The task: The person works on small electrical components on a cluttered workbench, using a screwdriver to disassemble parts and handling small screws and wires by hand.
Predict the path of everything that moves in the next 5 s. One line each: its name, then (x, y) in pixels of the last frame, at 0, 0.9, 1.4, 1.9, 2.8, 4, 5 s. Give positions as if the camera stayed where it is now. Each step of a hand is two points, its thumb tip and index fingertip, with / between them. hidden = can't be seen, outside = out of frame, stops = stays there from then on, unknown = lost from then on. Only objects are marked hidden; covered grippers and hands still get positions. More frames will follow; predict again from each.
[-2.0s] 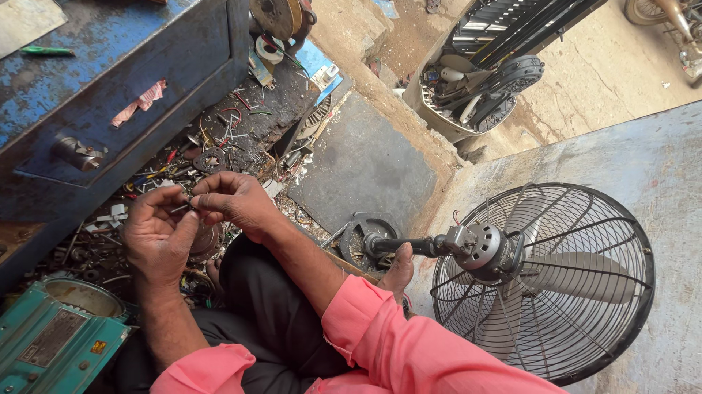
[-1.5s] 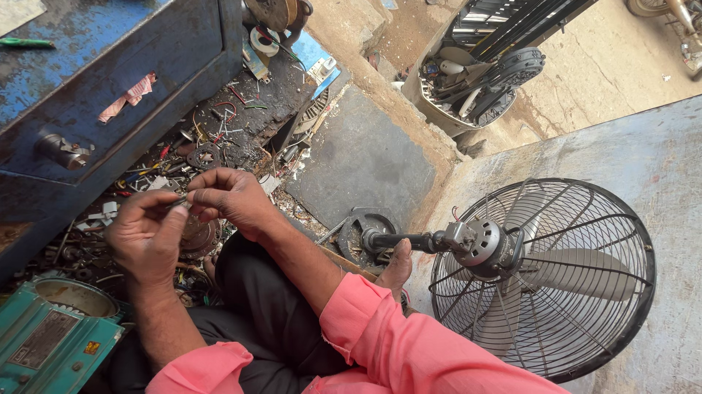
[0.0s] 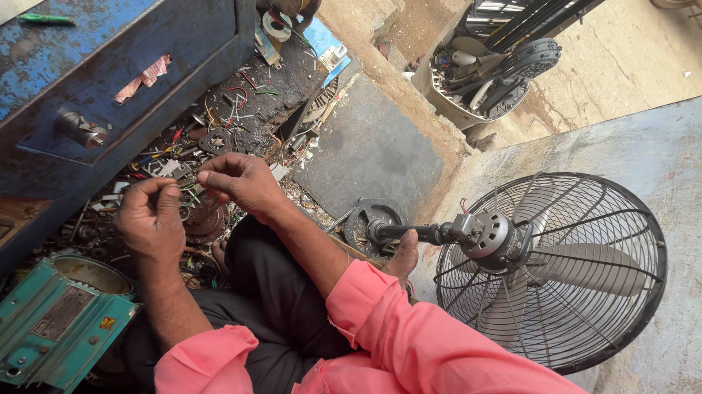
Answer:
long thin metal screw with small fitting: (179, 187) (174, 188) (176, 189) (180, 197) (199, 293) (196, 289) (201, 298)
left hand: (175, 185)/(170, 183) (187, 189)/(180, 183) (192, 188)/(182, 180) (194, 194)/(187, 187) (207, 287)/(202, 278) (199, 295)/(195, 278) (194, 305)/(191, 297)
right hand: (203, 175)/(202, 174) (199, 182)/(196, 181) (194, 171)/(201, 188) (198, 175)/(209, 198) (210, 291)/(225, 302) (211, 285)/(214, 287) (212, 292)/(208, 288)

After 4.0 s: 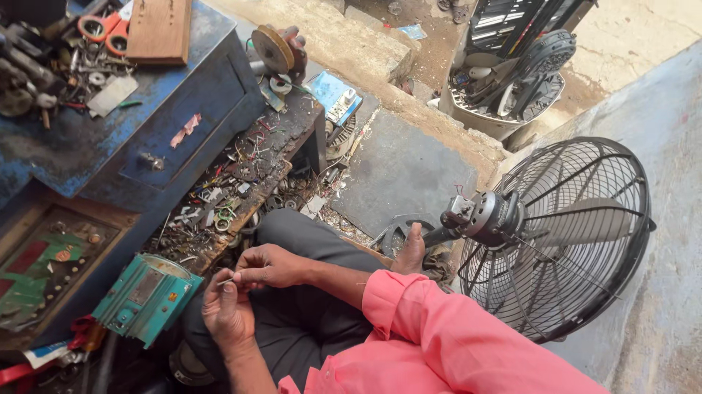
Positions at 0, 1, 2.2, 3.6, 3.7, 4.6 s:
left hand: (229, 286)/(226, 273) (224, 290)/(223, 286) (219, 288)/(223, 276) (213, 290)/(210, 287) (207, 291)/(204, 290) (207, 284)/(203, 279)
right hand: (237, 277)/(241, 282) (239, 284)/(237, 283) (240, 283)/(240, 285) (232, 284)/(229, 279) stops

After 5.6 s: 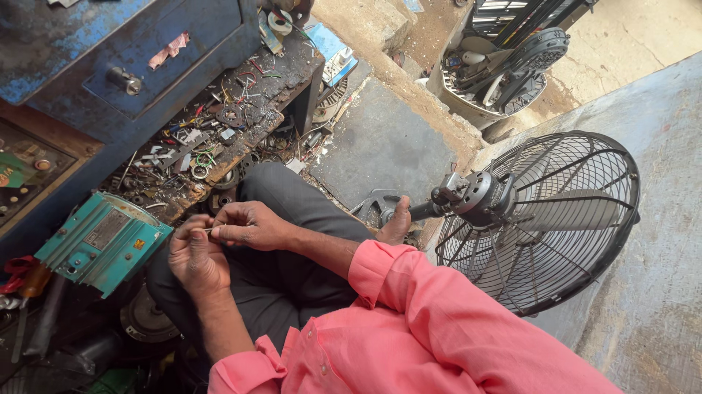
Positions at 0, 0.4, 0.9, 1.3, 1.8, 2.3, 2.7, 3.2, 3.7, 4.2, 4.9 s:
long thin metal screw with small fitting: (207, 230) (204, 225) (208, 228) (209, 226) (211, 222) (202, 228) (193, 226) (203, 231) (203, 237) stops
left hand: (199, 235)/(197, 227) (206, 232)/(207, 218) (202, 232)/(204, 223) (200, 231)/(198, 228) (200, 233)/(209, 221) (184, 235)/(192, 226) (176, 234)/(180, 225) (181, 235)/(186, 226) (206, 237)/(196, 234) (215, 240)/(209, 236) (209, 237)/(207, 236)
right hand: (216, 233)/(216, 234) (219, 228)/(219, 230) (220, 225)/(225, 234) (220, 228)/(218, 230) (220, 219)/(226, 233) (211, 216)/(209, 233) (212, 205)/(200, 229) (211, 222)/(210, 223) (218, 235)/(210, 227) (221, 226)/(223, 240) (218, 226)/(221, 242)

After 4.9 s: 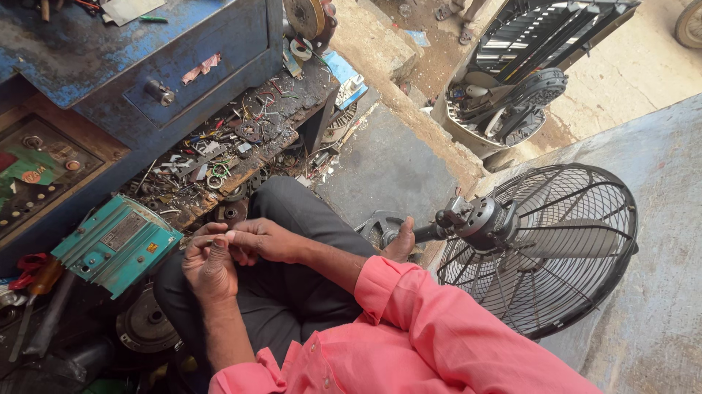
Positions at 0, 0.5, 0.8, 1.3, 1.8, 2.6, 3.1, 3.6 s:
left hand: (221, 242)/(219, 241) (216, 243)/(212, 241) (217, 243)/(213, 242) (218, 242)/(215, 240) (216, 241)/(220, 233) (215, 242)/(212, 239) (217, 245)/(218, 233) (209, 236)/(207, 227)

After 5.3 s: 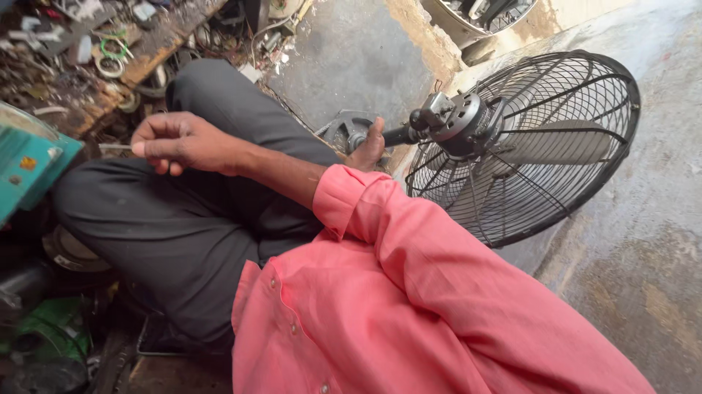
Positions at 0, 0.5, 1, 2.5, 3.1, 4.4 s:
long thin metal screw with small fitting: (117, 147) (119, 143) (115, 137) (105, 129) (103, 131) (74, 139)
right hand: (134, 149)/(136, 154) (140, 146)/(142, 152) (138, 143)/(139, 147) (131, 137)/(132, 145) (116, 126)/(113, 133) (111, 128)/(114, 138)

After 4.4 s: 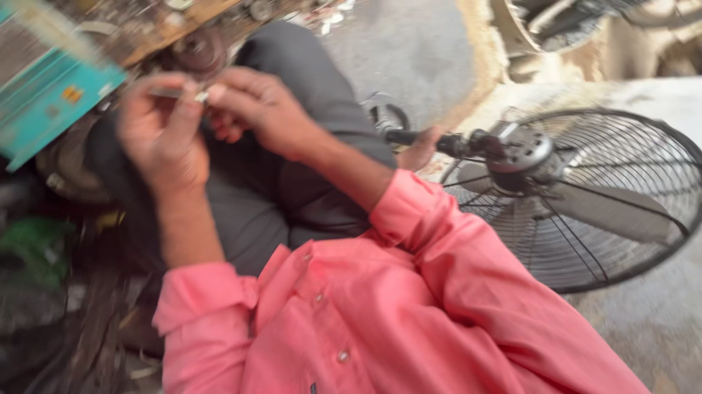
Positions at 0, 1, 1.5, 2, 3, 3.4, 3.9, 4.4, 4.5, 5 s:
long thin metal screw with small fitting: (175, 94) (184, 107) (191, 116) (199, 109) (188, 110) (196, 107) (191, 108) (194, 108) (197, 107) (189, 107)
left hand: (190, 98)/(172, 89) (208, 114)/(166, 88) (217, 122)/(179, 96) (211, 122)/(177, 89) (204, 117)/(175, 93) (210, 118)/(182, 94) (206, 120)/(178, 94) stops
right hand: (216, 93)/(211, 102) (221, 106)/(215, 118) (228, 109)/(224, 123) (223, 116)/(221, 125) (223, 103)/(224, 114) (224, 103)/(224, 120) (221, 111)/(224, 117) stops

